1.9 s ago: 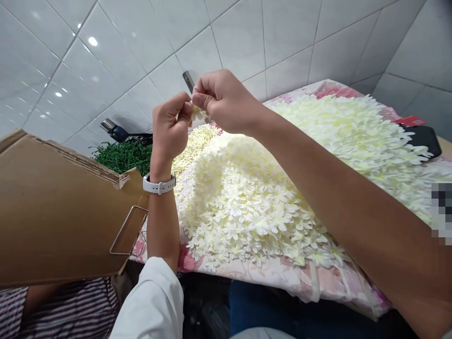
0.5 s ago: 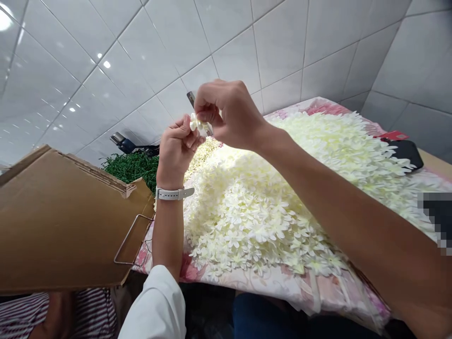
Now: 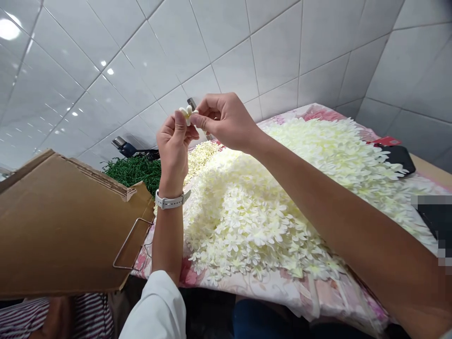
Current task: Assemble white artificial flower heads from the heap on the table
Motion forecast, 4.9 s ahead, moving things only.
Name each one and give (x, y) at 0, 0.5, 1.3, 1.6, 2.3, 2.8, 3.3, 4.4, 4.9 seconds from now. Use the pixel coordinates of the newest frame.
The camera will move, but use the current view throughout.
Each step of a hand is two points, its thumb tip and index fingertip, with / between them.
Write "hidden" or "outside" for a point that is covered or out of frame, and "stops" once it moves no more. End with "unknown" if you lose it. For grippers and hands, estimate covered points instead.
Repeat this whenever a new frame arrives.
small cream fabric flower petals: (186, 114) (194, 115) (197, 123) (201, 115) (200, 114) (200, 117) (194, 120) (194, 116) (193, 116)
left hand: (180, 105)/(192, 124) (186, 112)/(193, 131) (200, 116)/(200, 119) (195, 108)/(205, 117) (196, 113)/(195, 120) (197, 116)/(196, 124) (185, 110)/(190, 123) (185, 109)/(187, 121) (185, 109)/(187, 126)
right hand: (180, 115)/(201, 123) (208, 118)/(215, 121) (204, 118)/(205, 122) (204, 112)/(212, 114) (186, 126)/(203, 105) (184, 127)/(210, 105) (187, 125)/(201, 109) (188, 109)/(207, 107) (180, 120)/(200, 122)

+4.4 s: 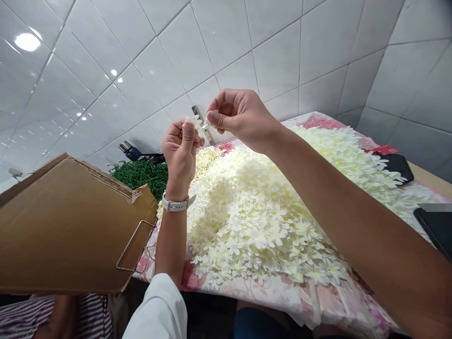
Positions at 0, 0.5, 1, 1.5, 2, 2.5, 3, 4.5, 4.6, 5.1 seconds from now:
small cream fabric flower petals: (201, 125) (199, 125) (201, 126) (200, 130) (205, 130) (203, 131) (201, 131) (195, 128) (194, 131) (210, 113)
left hand: (192, 119)/(193, 129) (192, 119)/(193, 134) (194, 119)/(196, 130) (194, 116)/(193, 136) (202, 123)/(198, 139) (200, 125)/(200, 137) (200, 126)/(202, 134) (202, 129)/(194, 134) (202, 128)/(195, 135) (197, 124)/(195, 129)
right hand: (195, 120)/(212, 117) (188, 129)/(206, 131) (189, 124)/(211, 130) (197, 129)/(218, 133) (195, 137)/(208, 136) (193, 132)/(211, 135) (188, 138)/(218, 132) (189, 138)/(203, 132) (188, 142)/(198, 136) (200, 114)/(215, 119)

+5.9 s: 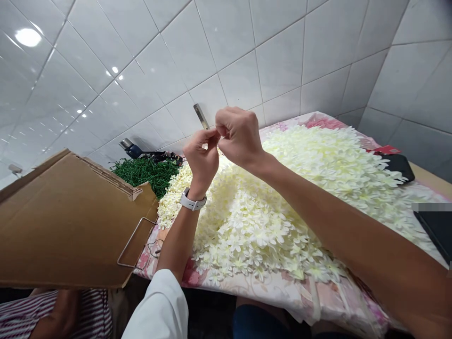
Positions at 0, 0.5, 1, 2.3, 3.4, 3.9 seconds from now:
small cream fabric flower petals: (210, 119) (207, 124) (204, 127) (213, 129) (212, 129) (218, 126)
left hand: (219, 140)/(224, 134) (206, 120)/(207, 124) (208, 125)/(201, 132) (208, 119)/(211, 121) (211, 127)/(202, 125) (211, 124)/(212, 124)
right hand: (230, 138)/(229, 133) (203, 126)/(216, 119) (201, 137)/(216, 118) (202, 113)/(214, 119) (215, 119)/(220, 129) (215, 114)/(221, 123)

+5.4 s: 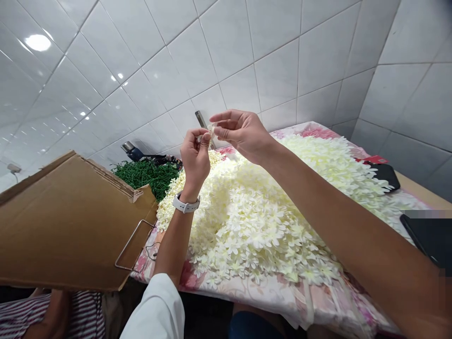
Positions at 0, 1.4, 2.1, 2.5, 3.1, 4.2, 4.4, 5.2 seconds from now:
left hand: (213, 132)/(209, 136) (221, 138)/(211, 137) (222, 144)/(209, 129) (222, 142)/(209, 129) (227, 149)/(211, 130) (217, 137)/(208, 145) (220, 136)/(214, 149) (225, 145)/(215, 133)
right hand: (211, 130)/(212, 122) (209, 128)/(214, 134) (216, 128)/(222, 126) (215, 118)/(226, 124) (214, 128)/(224, 145) (214, 122)/(228, 131) (215, 122)/(227, 140) (210, 127)/(224, 120)

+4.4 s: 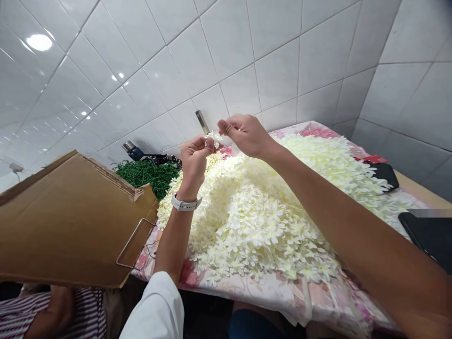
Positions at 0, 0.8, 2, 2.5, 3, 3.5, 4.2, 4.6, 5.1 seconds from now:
small cream fabric flower petals: (213, 137) (217, 127) (213, 131) (211, 132) (209, 133) (214, 128) (209, 130) stops
left hand: (220, 135)/(214, 149) (225, 144)/(215, 132) (215, 132)/(211, 137) (213, 134)/(206, 132) (208, 130)/(209, 142) (218, 132)/(211, 132) (211, 131)/(205, 129) (216, 133)/(218, 135) (204, 131)/(204, 133)
right hand: (215, 121)/(227, 139) (210, 127)/(224, 120) (203, 135)/(218, 139) (205, 136)/(216, 133) (204, 139)/(215, 133) (207, 134)/(220, 123) (203, 138)/(214, 138) (203, 141)/(224, 137) (207, 138)/(223, 136)

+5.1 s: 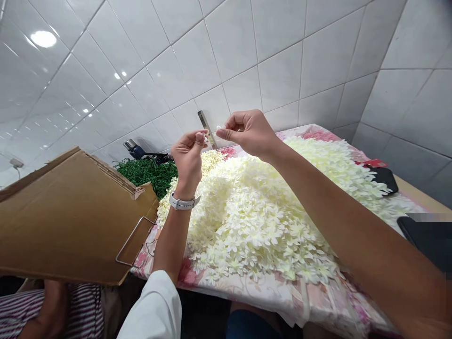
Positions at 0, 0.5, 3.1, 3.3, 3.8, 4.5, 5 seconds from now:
small cream fabric flower petals: hidden hidden (183, 168) (184, 168) (175, 190) outside outside
left hand: (207, 131)/(207, 133) (211, 132)/(215, 128) (186, 168)/(186, 168) (184, 174)/(185, 167) (174, 192)/(172, 178) outside outside
right hand: (210, 138)/(226, 136) (203, 142)/(212, 145) (214, 166)/(233, 165) (197, 180)/(218, 174) (209, 239)/(214, 243) outside outside

